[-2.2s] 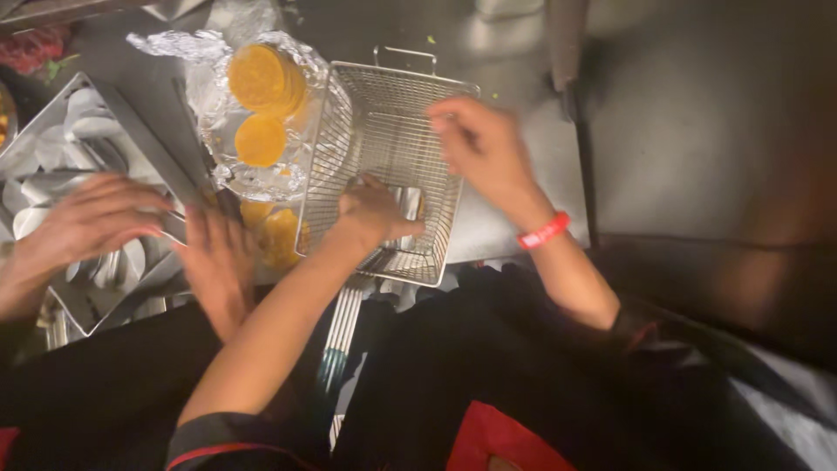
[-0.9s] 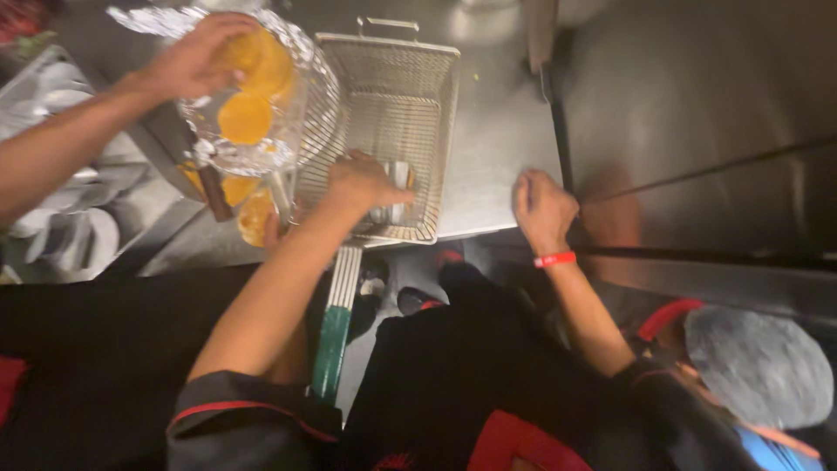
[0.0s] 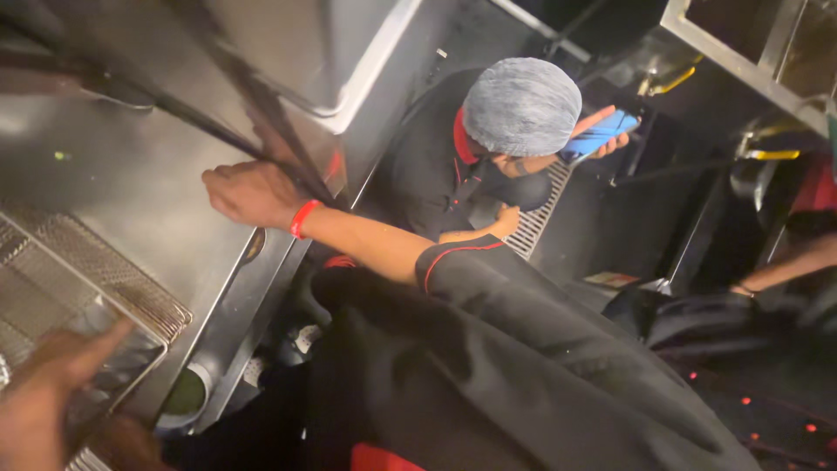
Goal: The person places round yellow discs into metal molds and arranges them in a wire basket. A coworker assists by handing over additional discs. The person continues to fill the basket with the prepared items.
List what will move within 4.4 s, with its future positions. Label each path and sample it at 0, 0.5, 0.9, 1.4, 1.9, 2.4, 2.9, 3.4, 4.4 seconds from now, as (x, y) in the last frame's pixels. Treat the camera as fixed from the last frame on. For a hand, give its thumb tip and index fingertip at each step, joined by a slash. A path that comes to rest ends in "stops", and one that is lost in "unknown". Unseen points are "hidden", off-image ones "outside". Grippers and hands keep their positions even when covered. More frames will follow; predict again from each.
left hand: (141, 313)/(99, 361) (138, 316)/(97, 360) (151, 312)/(113, 345) (168, 304)/(105, 327) (169, 302)/(110, 318) (173, 297)/(121, 315) (184, 290)/(137, 308) (153, 314)/(123, 342) (166, 299)/(125, 310)
right hand: (206, 192)/(214, 185) (211, 195)/(220, 189) (219, 190)/(222, 185) (222, 185)/(223, 180) (223, 184)/(225, 179) (228, 184)/(228, 177) (233, 178)/(233, 173) (219, 194)/(228, 190) (225, 188)/(230, 182)

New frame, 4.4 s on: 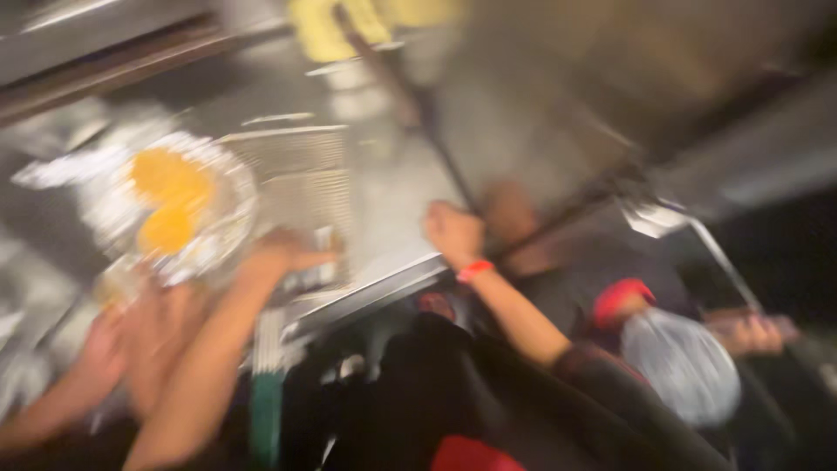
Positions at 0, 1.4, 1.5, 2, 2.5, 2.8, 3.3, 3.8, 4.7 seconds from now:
metal taco mold with yellow disc: (130, 286) (130, 286) (130, 286) (130, 286) (134, 212) (288, 193) (360, 249) (358, 244) (355, 253)
left hand: (335, 258)/(302, 247) (356, 237)/(338, 224) (356, 231)/(336, 220) (339, 238)/(314, 234) (339, 249)/(313, 245) (356, 266)/(330, 257) (358, 257)/(324, 242) (354, 248)/(322, 235) (349, 247)/(318, 245)
right hand: (429, 217)/(433, 215) (295, 166)/(293, 158) (275, 185)/(272, 176) (154, 277)/(166, 217) (163, 222)/(152, 187) (304, 202)/(308, 175) (352, 232)/(355, 215) (345, 220)/(347, 208) (340, 223)/(342, 213)

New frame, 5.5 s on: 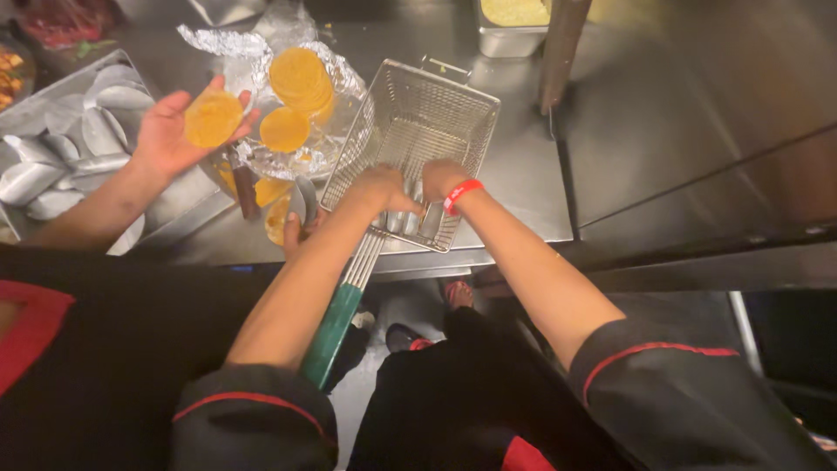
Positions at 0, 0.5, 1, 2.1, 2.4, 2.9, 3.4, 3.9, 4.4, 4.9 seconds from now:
wire fryer basket with green handle: (413, 154) (413, 154) (413, 154) (410, 165) (410, 164) (408, 163) (398, 161) (406, 161) stops
metal taco mold with yellow disc: (433, 218) (427, 233) (426, 234) (437, 235) (432, 232) (430, 235) (421, 231) (422, 218) stops
metal taco mold with yellow disc: (303, 199) (303, 199) (303, 199) (303, 199) (303, 199) (303, 199) (303, 199) (303, 199) (316, 138) (389, 17)
left hand: (422, 215)/(389, 200) (423, 233)/(384, 204) (417, 219)/(374, 179) (370, 321)/(335, 314) (368, 316)/(325, 301) (367, 316)/(324, 300) (366, 311)/(320, 297) (332, 230)/(258, 216) (329, 174)/(292, 179) (382, 100)/(362, 88)
right hand: (431, 195)/(434, 184) (429, 216)/(438, 211) (424, 224)/(441, 205) (436, 223)/(445, 207) (433, 220)/(444, 196) (431, 237)/(426, 208) (425, 233)/(421, 203) (365, 170)/(364, 132) (334, 172)/(316, 156) (391, 80)/(380, 26)

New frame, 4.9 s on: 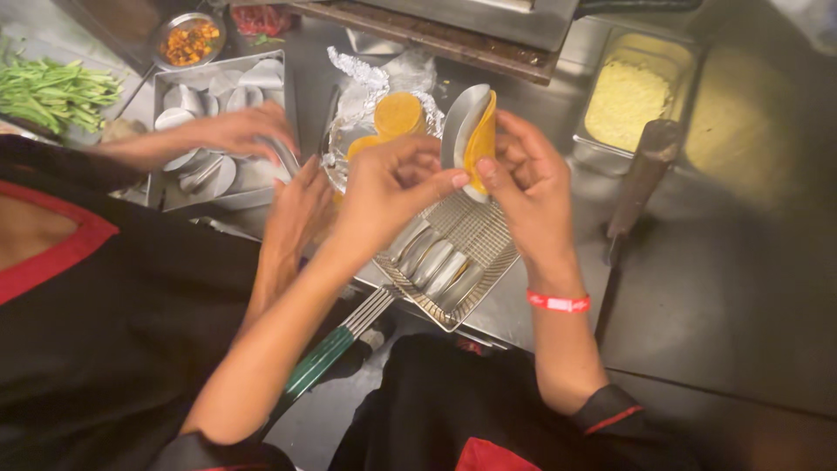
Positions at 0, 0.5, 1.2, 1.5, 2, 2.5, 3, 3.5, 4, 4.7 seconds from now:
wire fryer basket with green handle: (460, 238) (460, 238) (460, 238) (460, 238) (460, 238) (460, 238) (473, 210) (478, 217) (486, 212) (476, 211)
metal taco mold with yellow disc: (469, 137) (481, 129) (475, 138) (469, 139) (462, 181) (460, 179) (473, 159) hidden hidden hidden
left hand: (462, 175)/(452, 157) (469, 174)/(456, 137) (463, 174)/(460, 126) (471, 171)/(458, 128) (464, 197)/(444, 190) (453, 207)/(437, 197) (468, 182)/(449, 169) (490, 185)/(489, 182) (498, 179)/(500, 172) (494, 180)/(498, 173)
right hand: (480, 160)/(492, 112) (495, 163)/(506, 112) (482, 163)/(492, 119) (477, 165)/(485, 127) (528, 151)/(528, 138) (543, 172)/(547, 164) (548, 182)/(552, 171) (558, 178)/(564, 172) (557, 146)/(560, 149) (568, 183)/(563, 197)

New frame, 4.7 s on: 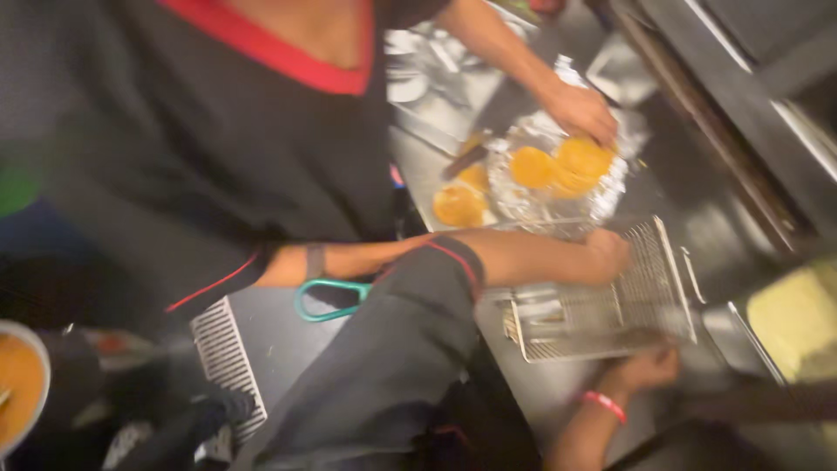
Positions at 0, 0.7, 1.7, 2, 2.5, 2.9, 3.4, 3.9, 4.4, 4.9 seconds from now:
wire fryer basket with green handle: (595, 290) (586, 295) (575, 293) (578, 295) (580, 295) (581, 295) (600, 296) stops
metal taco mold with yellow disc: hidden hidden (587, 148) (587, 148) (587, 148) (587, 148) (587, 148) (587, 148) (631, 205) (669, 290)
left hand: (607, 270)/(614, 268) (595, 271)/(595, 271) (577, 264)/(579, 265) (581, 260)/(582, 261) (583, 262)/(586, 261) (587, 257)/(590, 255) (591, 259)/(595, 255) (542, 184)/(560, 192) (547, 193)/(559, 208) (610, 261)/(608, 261)
right hand: (670, 329)/(654, 335) (653, 350)/(637, 343) (636, 333)/(623, 332) (632, 334)/(630, 330) (637, 333)/(625, 335) (633, 332)/(633, 329) (653, 325)/(645, 325) (631, 249)/(636, 238) (564, 201)/(595, 205) (632, 290)/(662, 296)

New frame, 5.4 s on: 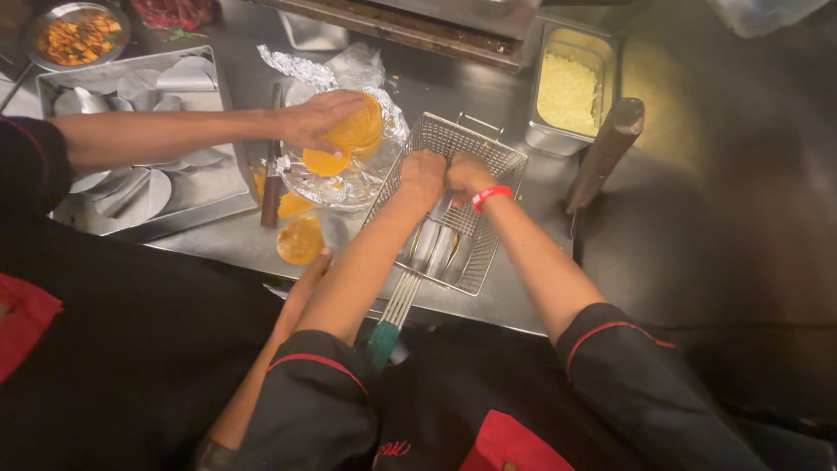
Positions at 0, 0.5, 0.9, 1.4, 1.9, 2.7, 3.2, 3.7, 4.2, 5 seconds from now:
metal taco mold with yellow disc: (454, 200) (451, 203) (449, 201) (448, 196) (445, 200) (446, 197) (446, 196) (435, 198) hidden hidden
left hand: (434, 172)/(434, 167) (432, 177)/(432, 170) (432, 178)/(431, 169) (449, 199)/(425, 178) (437, 194)/(417, 176) unknown
right hand: (437, 184)/(446, 180) (431, 182)/(444, 191) (432, 183)/(435, 181) (432, 174)/(436, 174) (438, 170)/(440, 171) (532, 238)/(524, 259) (533, 233)/(525, 245) (536, 251)/(531, 263) (542, 245)/(532, 259) (533, 241)/(526, 255)

